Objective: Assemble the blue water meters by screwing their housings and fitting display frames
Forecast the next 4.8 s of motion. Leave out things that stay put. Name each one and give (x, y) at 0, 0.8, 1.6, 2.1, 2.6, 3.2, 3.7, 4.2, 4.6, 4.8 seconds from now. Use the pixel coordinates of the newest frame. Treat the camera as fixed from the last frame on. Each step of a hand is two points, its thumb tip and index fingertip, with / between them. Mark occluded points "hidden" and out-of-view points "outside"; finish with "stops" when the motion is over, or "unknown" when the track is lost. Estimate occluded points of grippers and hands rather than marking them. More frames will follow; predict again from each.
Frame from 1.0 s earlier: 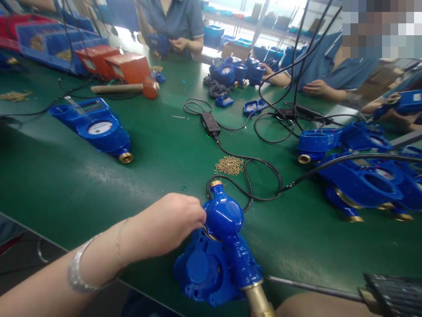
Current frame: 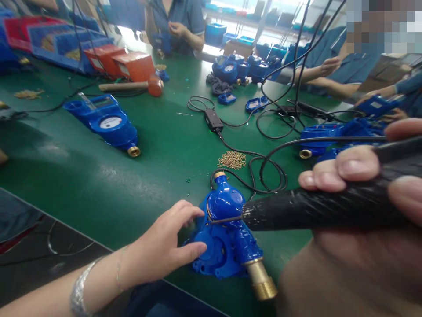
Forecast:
blue water meter: (226, 231) (225, 236) (224, 233) (231, 239) (229, 218) (250, 261) (256, 256) (246, 241) (246, 244) (246, 237)
black electric screwdriver: (336, 201) (284, 167) (327, 164) (295, 207) (306, 212) stops
left hand: (203, 241)/(205, 218) (210, 235)/(203, 215) (210, 234)/(201, 216) (216, 221)/(206, 194) (290, 293)/(271, 263) (254, 260)/(253, 244) (276, 285)/(279, 255) (214, 264)/(228, 262) outside (246, 290)/(264, 292)

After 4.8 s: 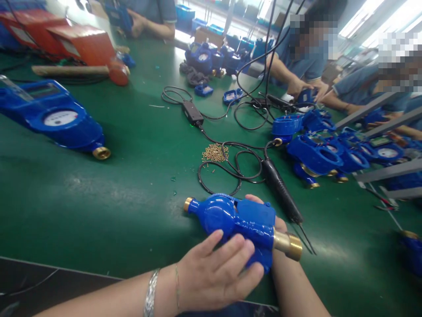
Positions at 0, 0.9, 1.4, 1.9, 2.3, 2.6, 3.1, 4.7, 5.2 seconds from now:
blue water meter: (239, 225) (145, 158) (138, 149) (128, 121) (120, 99) stops
blue water meter: (316, 158) (316, 158) (316, 158) (320, 157) (313, 164) (314, 178) (305, 209) hidden hidden
left hand: (244, 271)/(260, 269) (139, 151)/(145, 150) (166, 174)/(158, 151) unknown
right hand: (263, 213)/(249, 198) (236, 198)/(222, 187) (300, 169)/(293, 166) (341, 157)/(336, 159) (330, 160)/(323, 161) (335, 174)/(326, 174) (330, 208)/(328, 205) (221, 104)/(225, 101) (223, 102)/(227, 100)

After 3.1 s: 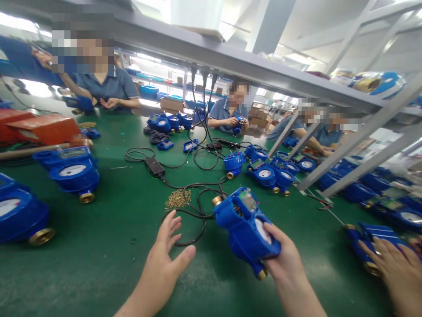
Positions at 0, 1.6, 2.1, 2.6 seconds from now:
blue display frame: (191, 145) (191, 145) (187, 144) (172, 194)
right hand: (261, 223)/(261, 221) (178, 154)/(181, 151) (179, 152)/(183, 150) (186, 199)/(176, 202)

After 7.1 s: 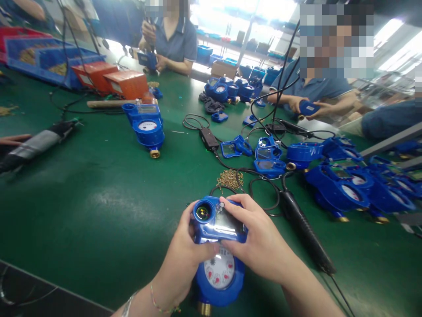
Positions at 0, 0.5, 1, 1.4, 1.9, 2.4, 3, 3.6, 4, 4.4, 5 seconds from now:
blue water meter: (219, 255) (217, 255) (217, 254) (218, 254) (217, 253) (216, 253) (218, 253) (219, 254) (221, 254) (223, 254) (249, 316)
blue display frame: (220, 220) (219, 219) (218, 218) (219, 218) (218, 218) (217, 218) (219, 218) (219, 218) (220, 218) (224, 224) outside
left hand: (226, 242)/(202, 205) (223, 218)/(208, 201) (223, 218)/(210, 203) (222, 219)/(209, 202) (221, 218)/(209, 202) (221, 218)/(209, 204) (222, 219)/(210, 202) (223, 219)/(210, 203) (224, 219)/(210, 203) (226, 231)/(208, 200) outside/(222, 292)
right hand: (229, 236)/(216, 200) (235, 206)/(230, 190) (232, 195)/(222, 206) (230, 197)/(223, 207) (231, 195)/(224, 203) (227, 196)/(222, 203) (234, 195)/(227, 206) (233, 195)/(226, 205) (235, 196)/(230, 207) (250, 192)/(232, 199) outside/(263, 247)

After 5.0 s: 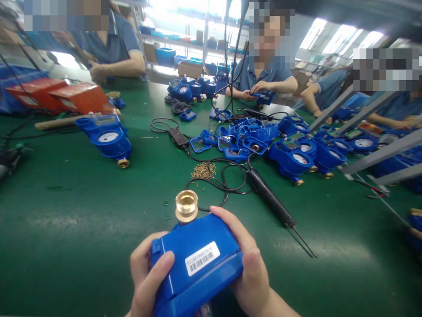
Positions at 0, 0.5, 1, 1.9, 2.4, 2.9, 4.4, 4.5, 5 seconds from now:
blue water meter: (194, 262) (191, 253) (190, 249) (193, 218) (192, 209) (184, 196) (198, 238) (196, 238) (189, 241)
blue display frame: (201, 289) (197, 279) (195, 273) (194, 216) (189, 195) (181, 175) hidden hidden hidden
left hand: (196, 283)/(169, 250) (187, 272)/(163, 243) (196, 270)/(162, 234) (198, 219)/(173, 185) (191, 201)/(170, 175) (185, 176)/(178, 169) (169, 247)/(168, 220) (173, 252)/(172, 227) (169, 241)/(185, 233)
right hand: (254, 247)/(212, 212) (234, 229)/(209, 208) (229, 214)/(205, 201) (225, 172)/(202, 174) (213, 161)/(196, 172) (199, 152)/(191, 165) (238, 218)/(214, 215) (241, 225)/(214, 214) (224, 253)/(199, 224)

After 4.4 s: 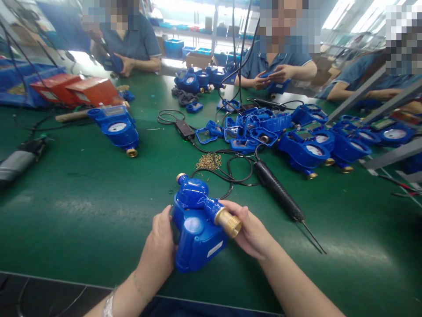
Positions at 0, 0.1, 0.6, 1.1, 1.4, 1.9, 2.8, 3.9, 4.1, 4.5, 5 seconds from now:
blue water meter: (200, 225) (198, 224) (190, 226) (187, 237) (185, 235) (178, 235) (176, 220) stops
small brass screw: hidden hidden hidden hidden hidden hidden hidden hidden hidden (208, 219) (208, 232)
left hand: (174, 232)/(172, 207) (177, 237)/(176, 214) (172, 225)/(188, 219) (181, 234)/(193, 222) (180, 234)/(194, 223) (177, 228)/(186, 224) (165, 219)/(172, 221) (166, 219)/(174, 220) (166, 218)/(175, 219) (166, 217)/(173, 221) (166, 219)/(174, 223)
right hand: (240, 205)/(216, 203) (244, 213)/(216, 202) (224, 238)/(201, 211) (190, 247)/(186, 243) (191, 247)/(194, 243) (174, 241)/(175, 236) (205, 184)/(202, 184) (205, 177)/(202, 177) (197, 174)/(200, 174) (201, 213)/(208, 217) (209, 236)/(210, 236)

